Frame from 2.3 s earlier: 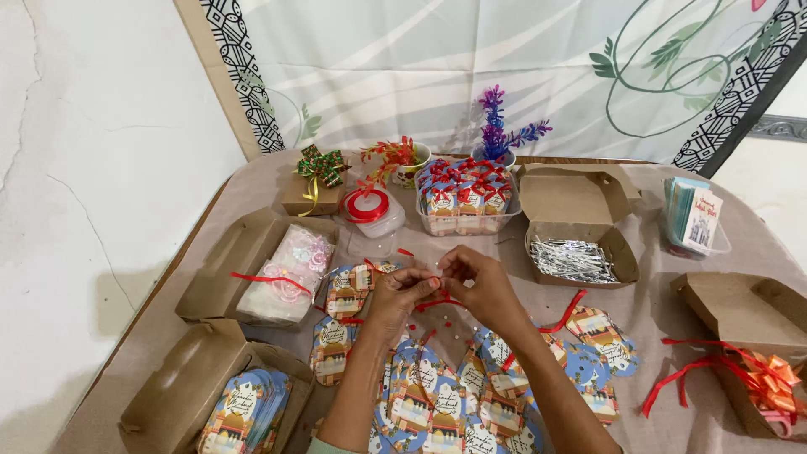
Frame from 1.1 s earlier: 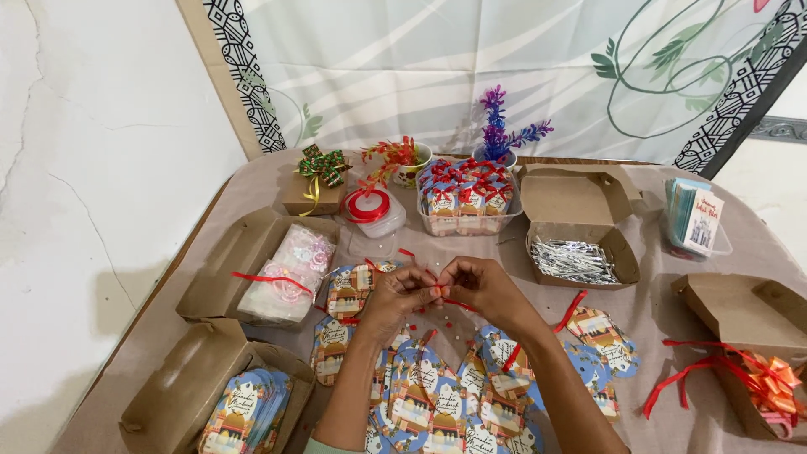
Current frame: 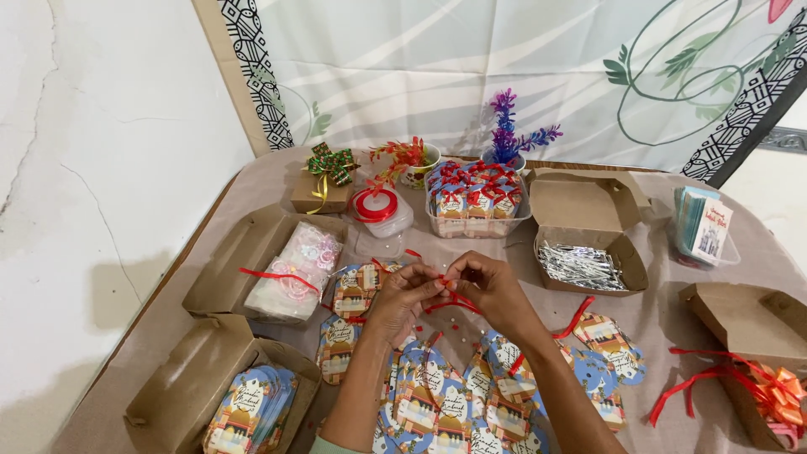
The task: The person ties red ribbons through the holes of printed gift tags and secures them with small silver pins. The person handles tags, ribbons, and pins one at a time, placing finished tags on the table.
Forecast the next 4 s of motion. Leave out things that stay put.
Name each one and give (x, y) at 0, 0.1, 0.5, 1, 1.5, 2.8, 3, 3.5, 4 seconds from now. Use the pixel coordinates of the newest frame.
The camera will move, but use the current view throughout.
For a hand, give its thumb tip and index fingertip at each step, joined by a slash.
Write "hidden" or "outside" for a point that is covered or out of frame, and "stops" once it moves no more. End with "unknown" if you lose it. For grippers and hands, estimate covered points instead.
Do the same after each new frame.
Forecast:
left hand: (444, 283)/(438, 275) (444, 284)/(437, 276) (445, 286)/(442, 281) (449, 295)/(441, 289) (452, 299)/(448, 291) (445, 283)/(443, 274) (445, 283)/(443, 274) (445, 281)/(443, 271) (452, 282)/(446, 271)

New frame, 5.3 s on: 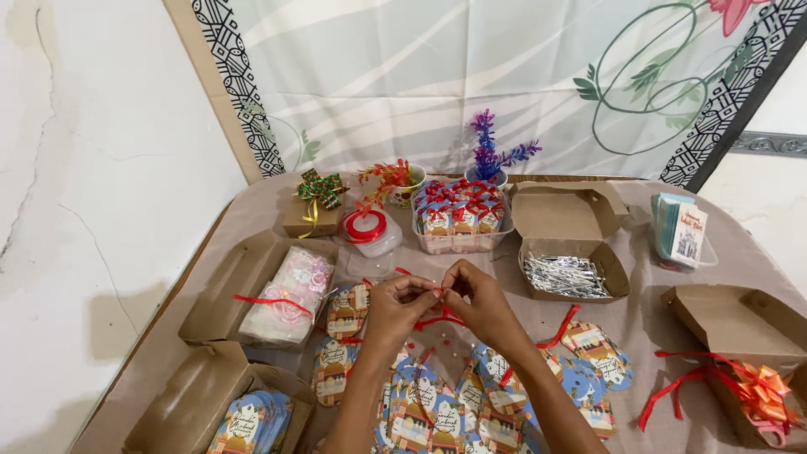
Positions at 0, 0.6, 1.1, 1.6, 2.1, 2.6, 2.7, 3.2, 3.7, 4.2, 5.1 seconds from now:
left hand: (443, 296)/(439, 285) (442, 292)/(438, 287) (428, 288)/(426, 284) (431, 291)/(429, 287) (429, 291)/(427, 285) (435, 293)/(431, 287) (435, 292)/(431, 284) (431, 284)/(426, 279) (423, 284)/(418, 278) (424, 287)/(420, 283) (440, 290)/(424, 264)
right hand: (445, 295)/(444, 289) (439, 295)/(434, 291) (444, 301)/(432, 286) (434, 297)/(427, 289) (433, 294)/(427, 286) (436, 298)/(429, 286) (439, 296)/(432, 284) (441, 296)/(448, 282) (441, 305)/(443, 286) (439, 309)/(438, 289) (436, 303)/(442, 282)

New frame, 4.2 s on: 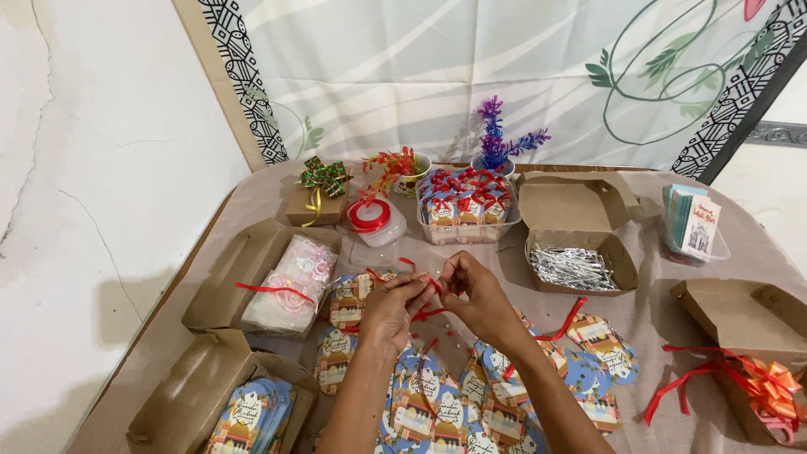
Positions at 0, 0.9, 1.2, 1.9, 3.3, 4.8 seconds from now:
left hand: (428, 278)/(424, 275) (445, 282)/(429, 255) (444, 297)/(429, 256) (448, 300)/(435, 258) (447, 297)/(434, 257) (444, 304)/(439, 260)
right hand: (444, 301)/(443, 281) (440, 295)/(447, 274) (445, 290)/(438, 279) (445, 283)/(446, 287) (444, 281)/(445, 287) (447, 289)/(446, 287)

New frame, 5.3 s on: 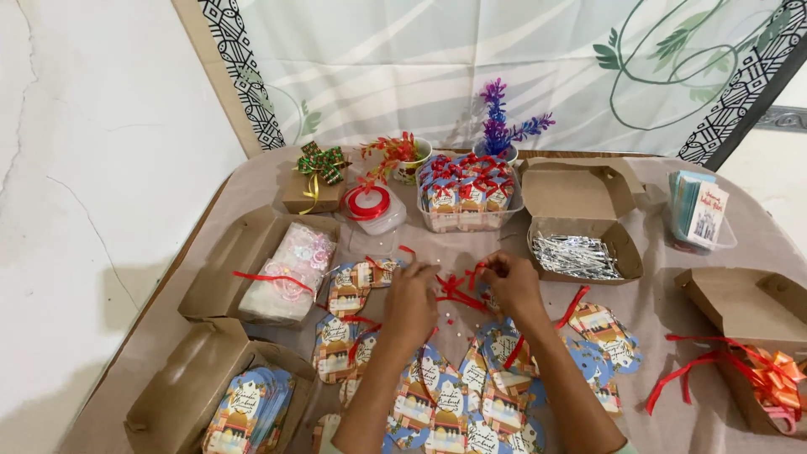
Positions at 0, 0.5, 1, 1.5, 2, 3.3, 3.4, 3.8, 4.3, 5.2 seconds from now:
thin red ribbon strip: (407, 250) (407, 250) (407, 250) (412, 263) (396, 254) (435, 277) (435, 277) (437, 269) (437, 276) (372, 266)
red ribbon strip: (571, 308) (571, 308) (571, 308) (571, 308) (571, 308) (571, 308) (571, 308) (571, 308) (571, 308) (594, 287)
left hand: (432, 294)/(443, 271) (434, 287)/(435, 287) (421, 289)/(425, 277) (396, 281)/(404, 276) (386, 270)/(389, 258) (427, 280)/(434, 260) (427, 282)/(431, 259) (412, 278)/(417, 259) (428, 282)/(434, 276) (380, 268)/(373, 252)
right hand: (478, 274)/(478, 268) (483, 276)/(478, 264) (460, 301)/(462, 299) (451, 317)/(454, 310) (468, 336)/(473, 338) (447, 279)/(446, 277) (448, 276)/(447, 274) (465, 265)/(462, 265) (449, 278)/(448, 275) (543, 317)/(546, 308)

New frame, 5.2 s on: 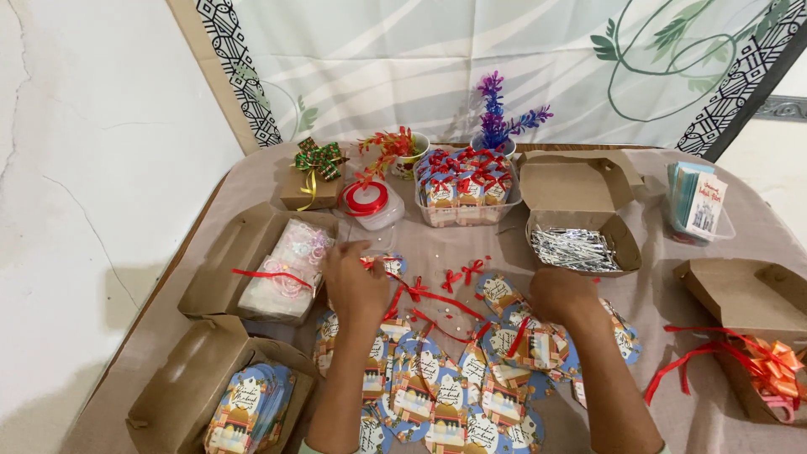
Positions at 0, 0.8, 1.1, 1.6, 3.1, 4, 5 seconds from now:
thin red ribbon strip: (369, 262) (353, 272) stops
red ribbon strip: (593, 280) (464, 277) (461, 279) (458, 283) (455, 256) (445, 259) (436, 261)
left hand: (379, 264)/(371, 248) (469, 282)/(475, 290) (457, 286)/(457, 290) (448, 290)/(452, 289) (434, 252)/(436, 248) (439, 257)/(433, 249) (436, 260)/(428, 253)
right hand: (542, 310)/(545, 302) (472, 294)/(476, 289) (470, 294)/(471, 293) (471, 290)/(469, 287) (454, 259)/(452, 251) (447, 263)/(459, 236) (440, 262)/(437, 260)

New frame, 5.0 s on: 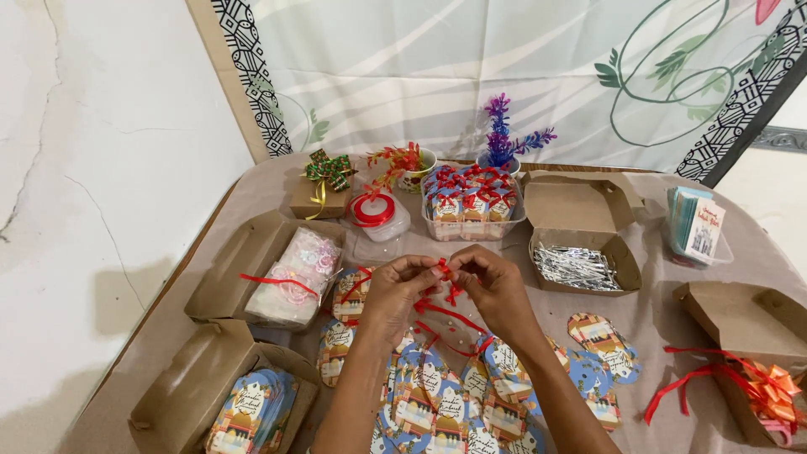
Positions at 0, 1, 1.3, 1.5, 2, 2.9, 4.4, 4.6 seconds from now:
red ribbon strip: (445, 271) (448, 275) (445, 279) (445, 285) (446, 284) (445, 273) (462, 278) (462, 277)
left hand: (442, 271)/(435, 264) (451, 279)/(447, 272) (442, 277)/(439, 273) (439, 281)/(436, 276) (446, 285)/(439, 273) (448, 279)/(445, 265) (457, 282)/(458, 271) (456, 282)/(459, 269)
right hand: (447, 273)/(444, 270) (441, 282)/(438, 271) (440, 283)/(440, 278) (444, 281)/(442, 282) (442, 284)/(442, 278) (450, 277)/(449, 273) (467, 271)/(472, 253) (470, 270)/(476, 253)

